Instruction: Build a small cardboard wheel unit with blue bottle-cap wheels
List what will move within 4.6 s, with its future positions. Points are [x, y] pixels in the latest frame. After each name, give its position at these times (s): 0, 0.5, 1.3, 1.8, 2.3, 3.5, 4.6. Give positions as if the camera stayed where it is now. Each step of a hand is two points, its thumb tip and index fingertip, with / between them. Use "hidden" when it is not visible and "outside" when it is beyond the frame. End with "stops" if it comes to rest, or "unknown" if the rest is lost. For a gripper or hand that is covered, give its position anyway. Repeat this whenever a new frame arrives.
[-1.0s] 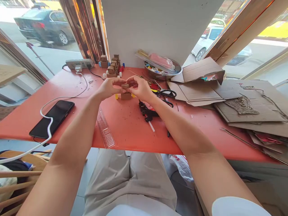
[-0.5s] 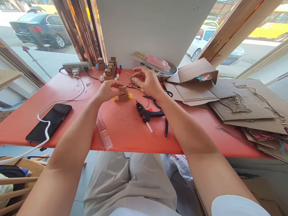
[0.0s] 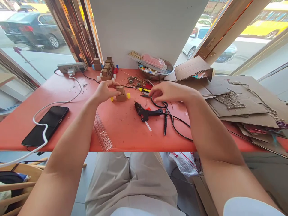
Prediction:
small folded cardboard box: [120, 90] [120, 90] [114, 80] [115, 81] [115, 81] [120, 90] [121, 91]
black hot glue gun: [144, 113] [146, 102] [134, 89] [135, 89] [135, 91] [136, 101] [144, 109]
left hand: [120, 93]/[119, 88] [120, 92]/[118, 87] [115, 82]/[112, 79] [117, 84]/[113, 80] [117, 84]/[113, 80] [121, 92]/[120, 88] [120, 92]/[120, 88]
right hand: [152, 101]/[147, 100] [146, 105]/[143, 104] [124, 92]/[135, 100] [126, 93]/[132, 100] [127, 95]/[129, 100] [133, 103]/[134, 102] [146, 112]/[144, 110]

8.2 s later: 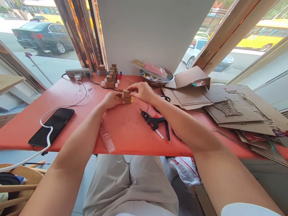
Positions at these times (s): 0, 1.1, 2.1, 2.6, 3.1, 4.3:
black marker pen: [168, 130] [168, 130] [195, 144] [139, 96] [135, 105] [133, 106]
right hand: [129, 94]/[123, 92] [125, 97]/[122, 89] [173, 131]/[172, 135] [127, 90]/[128, 95] [124, 105]/[122, 99] [121, 106]/[120, 99]

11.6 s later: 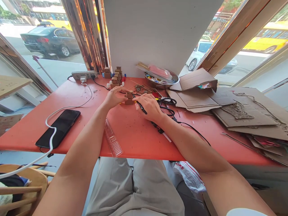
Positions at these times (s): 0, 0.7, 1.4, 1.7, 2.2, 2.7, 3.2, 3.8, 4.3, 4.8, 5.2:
black marker pen: [141, 107] [142, 107] [139, 108] [140, 108] [140, 109] [140, 109] [140, 108] [141, 107] [142, 108] [155, 92] [145, 97]
left hand: [127, 99]/[128, 93] [127, 99]/[128, 93] [127, 99]/[128, 93] [127, 99]/[128, 93] [125, 98]/[128, 92] [125, 97]/[128, 93] [124, 98]/[128, 93] [124, 98]/[128, 92] [124, 98]/[128, 91] [128, 104]/[126, 95] [128, 103]/[125, 99]
right hand: [133, 103]/[128, 101] [133, 103]/[128, 101] [132, 106]/[126, 102] [132, 106]/[126, 103] [131, 107]/[126, 105] [130, 107]/[126, 104] [131, 106]/[127, 104] [133, 105]/[128, 104] [134, 104]/[130, 104] [146, 88]/[142, 88] [138, 99]/[135, 95]

